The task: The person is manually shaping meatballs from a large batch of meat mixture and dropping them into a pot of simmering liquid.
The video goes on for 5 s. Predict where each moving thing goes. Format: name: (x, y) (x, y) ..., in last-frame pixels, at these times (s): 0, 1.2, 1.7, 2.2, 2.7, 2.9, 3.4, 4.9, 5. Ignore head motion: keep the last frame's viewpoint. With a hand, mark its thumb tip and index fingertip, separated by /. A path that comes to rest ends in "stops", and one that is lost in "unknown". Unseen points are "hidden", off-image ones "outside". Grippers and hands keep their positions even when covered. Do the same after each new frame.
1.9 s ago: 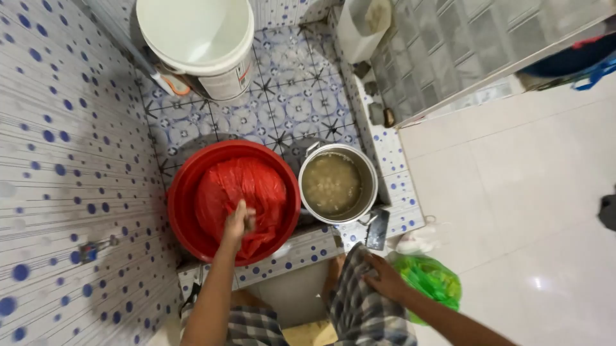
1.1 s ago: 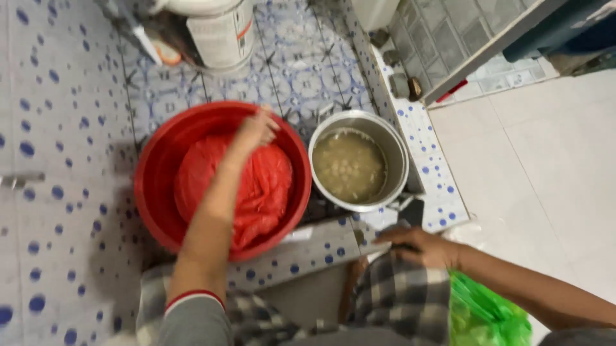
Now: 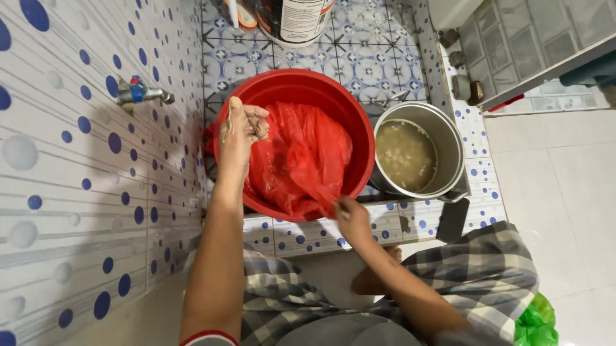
red plastic bag: (298, 159) (311, 160) (309, 160) (313, 160) (308, 174) stops
metal spoon: hidden hidden hidden hidden hidden (237, 218) (236, 221) (336, 167) (338, 174)
left hand: (231, 100)/(264, 112) (219, 99)/(255, 112) (215, 98)/(252, 110) (212, 100)/(250, 113) (199, 102)/(240, 113) (201, 103)/(242, 114) (200, 98)/(240, 111) (317, 174)/(319, 150) (329, 178)/(333, 156)
right hand: (335, 204)/(336, 204) (395, 195)/(395, 195) (322, 181)/(329, 189) (274, 170)/(272, 171) (254, 234)/(255, 236) (247, 239)/(248, 239) (258, 237)/(253, 238) (359, 164)/(354, 162) (359, 172)/(353, 169)

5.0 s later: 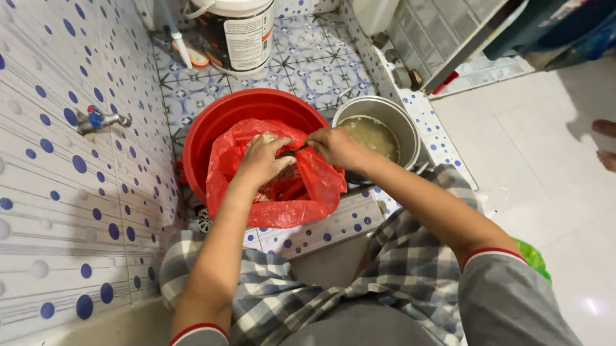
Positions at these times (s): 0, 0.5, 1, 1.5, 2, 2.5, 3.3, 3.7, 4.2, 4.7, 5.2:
metal spoon: (294, 151) (300, 142) (403, 159) (412, 174) (358, 153) (344, 118) (338, 117) (335, 120) (329, 143) (329, 148) (315, 141)
lump of pale meat paste: hidden hidden hidden hidden hidden hidden (269, 169) (276, 164) (289, 147) (278, 155) (276, 159)
left hand: (291, 161)/(290, 141) (289, 145)/(290, 139) (270, 143)/(266, 135) (272, 145)/(272, 139) (281, 165)/(281, 163) (286, 176)/(287, 174) (283, 169)/(276, 171) (288, 160)/(282, 169) (294, 137)/(288, 127) (272, 140)/(270, 145) (297, 144)/(294, 146)
right hand: (312, 144)/(306, 143) (336, 145)/(329, 145) (428, 162)/(423, 166) (439, 194)/(433, 195) (386, 164)/(382, 169) (361, 129)/(358, 130) (356, 129)/(354, 129) (352, 134)/(347, 133) (352, 154)/(346, 155) (350, 162)/(344, 160) (334, 162)/(324, 163)

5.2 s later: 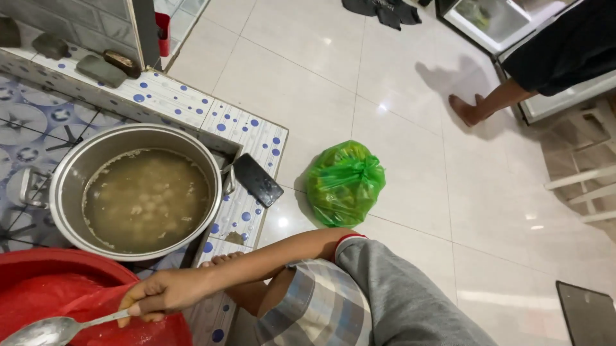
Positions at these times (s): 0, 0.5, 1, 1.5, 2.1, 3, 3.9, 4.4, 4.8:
metal spoon: (75, 326) (86, 314) (90, 315) (91, 309) (81, 299) (25, 255) outside outside (109, 232)
lump of pale meat paste: outside outside outside outside outside outside outside (62, 345) (59, 339)
small pale meatball: hidden hidden hidden hidden hidden outside outside outside (83, 239)
right hand: (134, 313)/(123, 327) (141, 301)/(132, 314) (142, 303)/(134, 316) (140, 292)/(130, 297) (128, 287)/(121, 288) (88, 255)/(76, 260) (39, 344)/outside (88, 326)/(77, 330) (143, 223)/(143, 227)

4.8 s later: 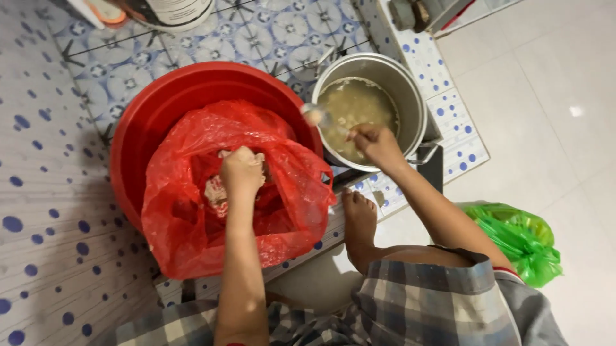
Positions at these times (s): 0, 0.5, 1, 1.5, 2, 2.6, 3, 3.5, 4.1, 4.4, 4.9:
metal spoon: (329, 124) (355, 139) (367, 100) (292, 169) (296, 156) (309, 153) (304, 162) stops
lump of pale meat paste: (248, 165) (244, 162) (242, 166) (251, 157) (232, 155) (231, 163) (235, 162) (228, 165) (186, 174) (237, 164) (248, 166)
small pale meatball: (314, 116) (345, 140) hidden hidden hidden hidden hidden hidden hidden hidden hidden
left hand: (261, 160)/(257, 163) (262, 155)/(255, 163) (264, 146)/(247, 164) (254, 142)/(244, 131) (226, 141)/(223, 132) (246, 149)/(230, 160) (207, 138)/(241, 149) (248, 144)/(236, 159) (203, 151)/(186, 160) (238, 138)/(240, 149) (265, 149)/(256, 163)
right hand: (352, 136)/(348, 138) (369, 144)/(367, 146) (381, 119)/(378, 115) (318, 175)/(310, 173) (320, 166)/(313, 161) (331, 164)/(326, 160) (329, 174)/(327, 171) stops

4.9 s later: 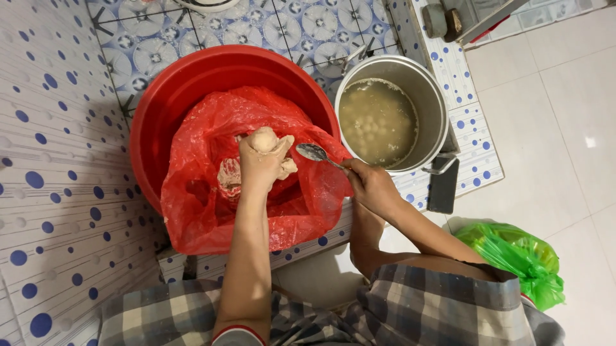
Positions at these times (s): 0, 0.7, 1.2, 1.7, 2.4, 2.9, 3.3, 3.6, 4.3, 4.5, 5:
metal spoon: (324, 158) (456, 53) (348, 105) (305, 132) (310, 153) (380, 131) (376, 109) (308, 168) (359, 146) (361, 142) (385, 118)
lump of pale meat paste: (270, 150) (271, 149) (276, 145) (279, 153) (273, 156) (263, 150) (263, 151) (267, 148) (236, 142) (208, 146) (256, 140)
small pale meatball: (264, 140) (266, 139) (275, 139) (275, 142) (293, 145) (371, 128) hidden hidden hidden hidden hidden
left hand: (289, 135)/(279, 148) (290, 141)/(282, 144) (304, 139)/(292, 129) (308, 142)/(294, 152) (282, 151)/(281, 146) (281, 144)/(275, 149) (280, 130)/(256, 147) (287, 135)/(268, 125) (252, 121)/(242, 119) (225, 124)/(209, 138) (281, 133)/(272, 131)
right hand: (348, 173)/(342, 165) (451, 99)/(439, 114) (373, 132)/(365, 122) (338, 151)/(329, 144) (336, 163)/(332, 165) (392, 145)/(389, 141) (390, 128)/(387, 121) (334, 175)/(327, 172) (391, 160)/(381, 155) (392, 157)/(383, 153) (412, 139)/(405, 137)

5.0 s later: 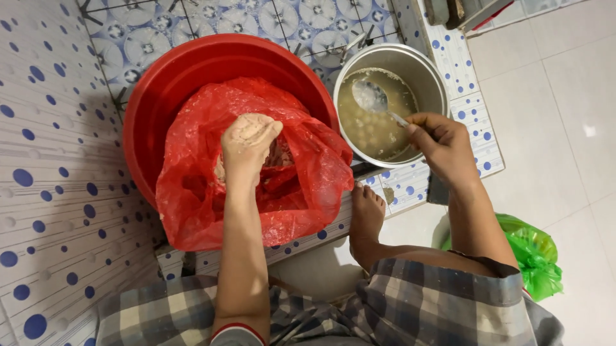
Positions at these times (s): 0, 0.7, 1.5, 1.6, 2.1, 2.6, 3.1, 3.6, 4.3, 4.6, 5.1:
metal spoon: (384, 108) (384, 108) (382, 110) (382, 110) (381, 111) (374, 115) (323, 120) (300, 135) (357, 118) (370, 124) (361, 103)
lump of pale meat paste: (251, 132) (261, 132) (267, 135) (266, 136) (266, 133) (268, 137) (280, 140) (280, 150) (265, 146) stops
small pale meatball: hidden hidden hidden hidden hidden (268, 129) (279, 136) (276, 135) (343, 112) (361, 123) hidden
left hand: (276, 124)/(267, 122) (291, 127)/(281, 123) (296, 135)/(283, 129) (296, 134)/(282, 139) (292, 127)/(287, 125) (305, 129)/(285, 137) (308, 142)/(296, 136) (299, 138)/(293, 144) (281, 140)/(276, 144) (276, 135)/(270, 146) (280, 124)/(262, 140)
right hand: (412, 129)/(404, 126) (411, 126)/(403, 124) (408, 129)/(400, 126) (408, 128)/(400, 127) (407, 129)/(398, 127) (401, 132)/(394, 129) (359, 143)/(347, 133) (332, 155)/(322, 148) (376, 133)/(371, 131) (382, 137)/(378, 132) (379, 124)/(374, 116)

